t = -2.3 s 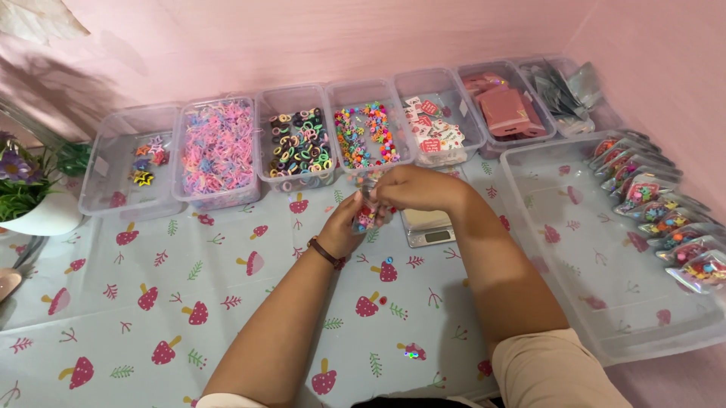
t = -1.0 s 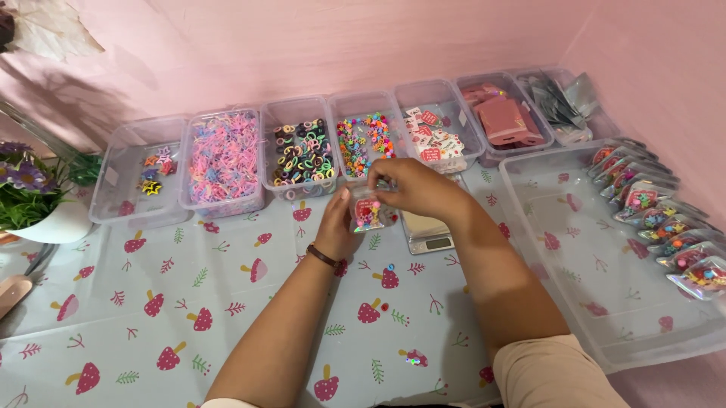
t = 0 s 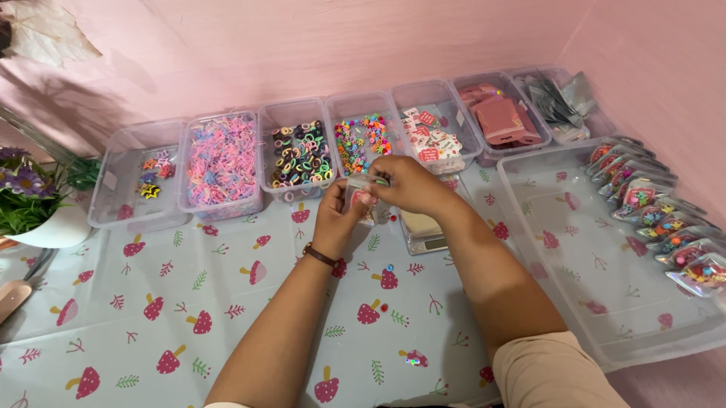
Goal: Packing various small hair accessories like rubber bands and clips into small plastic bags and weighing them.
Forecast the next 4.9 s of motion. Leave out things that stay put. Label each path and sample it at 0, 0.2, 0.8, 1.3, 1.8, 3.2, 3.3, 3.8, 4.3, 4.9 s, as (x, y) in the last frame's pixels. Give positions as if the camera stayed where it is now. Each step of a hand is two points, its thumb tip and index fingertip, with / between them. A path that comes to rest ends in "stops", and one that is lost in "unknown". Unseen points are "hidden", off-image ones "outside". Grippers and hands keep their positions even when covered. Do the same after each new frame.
holographic pouch filled with hair accessories: (360, 199) (363, 197) (361, 195) (384, 175) (678, 243) outside stops
left hand: (369, 195)/(362, 185) (378, 209)/(363, 191) (373, 206)/(356, 191) (384, 221)/(369, 205) (328, 235)/(329, 242) (322, 225)/(324, 233) (322, 225)/(323, 234) (344, 240)/(328, 239) (370, 224)/(357, 229) (368, 220)/(358, 228)
right hand: (373, 190)/(375, 186) (372, 189)/(374, 184) (369, 186)/(366, 180) (394, 165)/(387, 149) (698, 234)/(708, 234) outside outside (608, 162)/(604, 157) (556, 117)/(562, 104) (559, 120)/(564, 106)

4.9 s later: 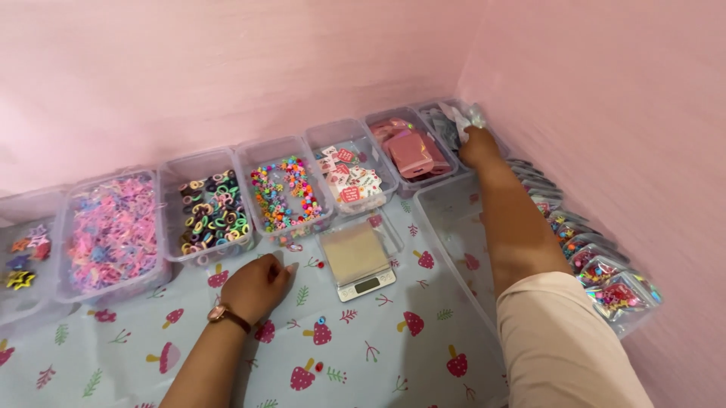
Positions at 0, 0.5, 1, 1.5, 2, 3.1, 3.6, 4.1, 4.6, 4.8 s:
clear holographic zip pouch: (458, 120) (473, 98) (261, 201) (250, 258) (268, 267) (272, 264) (272, 264) (278, 264) stops
small red and white message card: hidden hidden hidden hidden hidden hidden (328, 167) (271, 239) (279, 271) (278, 270)
left hand: (289, 270)/(281, 280) (290, 275)/(280, 282) (239, 235)/(281, 224) (219, 237)/(265, 220) (268, 249)/(290, 237) (244, 244)/(293, 238) (247, 242)/(294, 236) (259, 244)/(299, 240) (262, 246)/(293, 243) (260, 249)/(290, 241)
right hand: (463, 143)/(465, 130) (478, 109)/(482, 103) (286, 211)/(287, 218) (270, 259)/(258, 250) (282, 271)/(269, 260) (356, 198)/(355, 187) (336, 179)/(328, 168) (282, 232)/(271, 230) (285, 245)/(274, 252) (287, 249)/(269, 255)

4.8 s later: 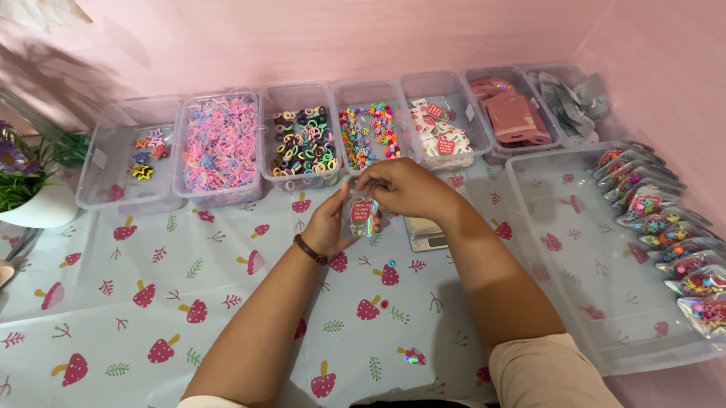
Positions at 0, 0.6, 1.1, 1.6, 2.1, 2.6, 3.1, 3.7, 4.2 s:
handful of colorful mini hair clips: hidden hidden hidden hidden (354, 160) (374, 137) (381, 139) (386, 139) (400, 133)
right hand: (378, 191)/(360, 193) (399, 136)/(386, 129) (362, 136)/(368, 126) (352, 142)/(348, 149) (357, 166)/(352, 163) (370, 126)/(364, 126) (368, 130)/(365, 125) (377, 118)/(374, 125) (395, 130)/(392, 114)

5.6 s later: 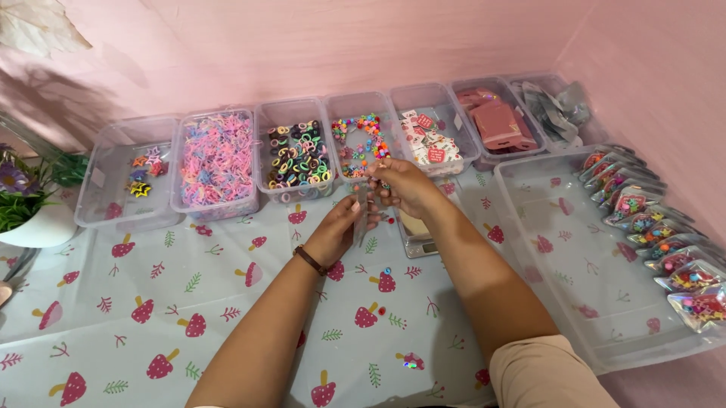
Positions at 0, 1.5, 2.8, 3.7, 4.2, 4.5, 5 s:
clear holographic zip pouch: (361, 214) (357, 215) (341, 207) (311, 197) (336, 205) (347, 211) (358, 212)
small red and white message card: hidden hidden (340, 210) (313, 200) hidden hidden hidden
handful of colorful mini hair clips: (381, 185) (368, 201) (366, 180) (364, 185) (363, 188) (355, 200) hidden
left hand: (360, 201)/(373, 197) (346, 193)/(369, 211) (328, 186)/(358, 185) (282, 186)/(320, 168) (319, 191)/(349, 180) (342, 200)/(361, 197) (353, 206)/(370, 206)
right hand: (371, 170)/(370, 171) (374, 201)/(359, 204) (363, 178)/(360, 174) (337, 242)/(332, 234) (356, 189)/(351, 190) (353, 193)/(346, 199) (375, 224)/(365, 227)

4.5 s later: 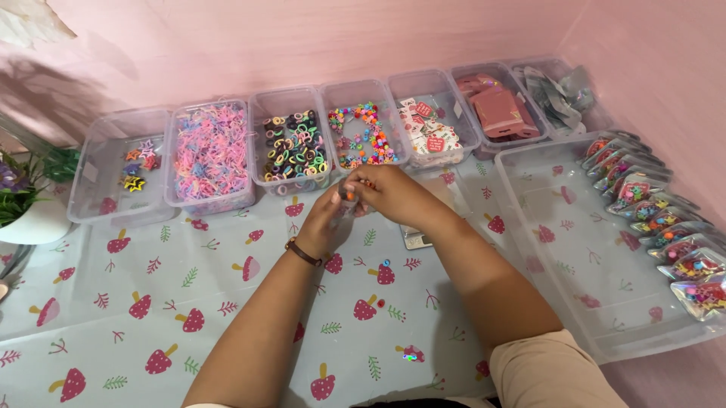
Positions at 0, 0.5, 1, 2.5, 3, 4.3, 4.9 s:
handful of colorful mini hair clips: (352, 193) hidden hidden (348, 220) stops
right hand: (349, 185)/(342, 191) (372, 216)/(362, 220) (354, 190)/(358, 184) (352, 186)/(347, 187) (375, 173)/(364, 163) (350, 183)/(352, 181) (366, 163)/(364, 155)

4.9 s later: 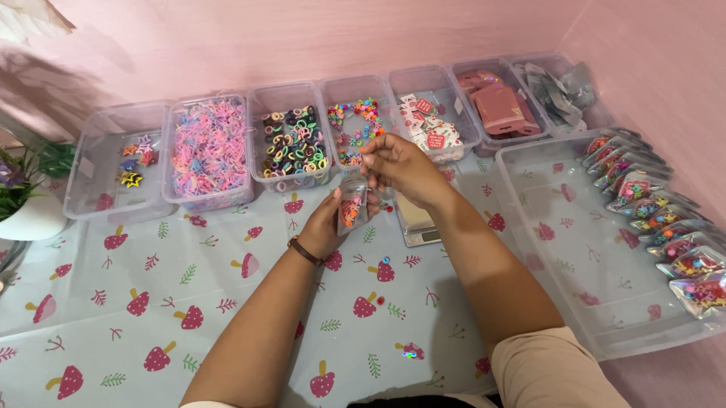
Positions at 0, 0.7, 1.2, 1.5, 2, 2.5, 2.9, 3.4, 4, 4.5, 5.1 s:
clear holographic zip pouch: (352, 204) (355, 201) (337, 198) (337, 198) (350, 208) (353, 205) (349, 204) (343, 202) stops
small red and white message card: (351, 209) (341, 203) (334, 199) (334, 200) hidden hidden hidden hidden hidden hidden hidden
handful of colorful mini hair clips: (351, 213) (351, 212) (336, 208) (336, 209) (349, 216) (346, 214) (344, 213) stops
tiny red hair clip: (389, 209) (389, 209) (376, 204) (368, 202) (352, 196) hidden hidden hidden hidden hidden hidden
pinch of colorful mini hair clips: hidden hidden hidden hidden hidden hidden hidden (348, 155) (370, 145) (370, 144) (374, 140)
left hand: (338, 188)/(367, 186) (343, 191)/(363, 187) (308, 180)/(353, 170) (309, 180)/(352, 173) (339, 192)/(366, 187) (346, 199)/(363, 206) (330, 184)/(359, 189) (327, 178)/(357, 176) (328, 178)/(361, 178) (326, 177)/(359, 176) (322, 177)/(359, 176)
right hand: (365, 160)/(364, 152) (379, 179)/(369, 176) (391, 202)/(381, 204) (386, 203)/(380, 204) (354, 201)/(353, 196) (367, 226)/(359, 223) (391, 155)/(377, 147) (340, 146)/(359, 161) (368, 150)/(360, 145) (369, 143)/(362, 136) (369, 146)/(369, 142)

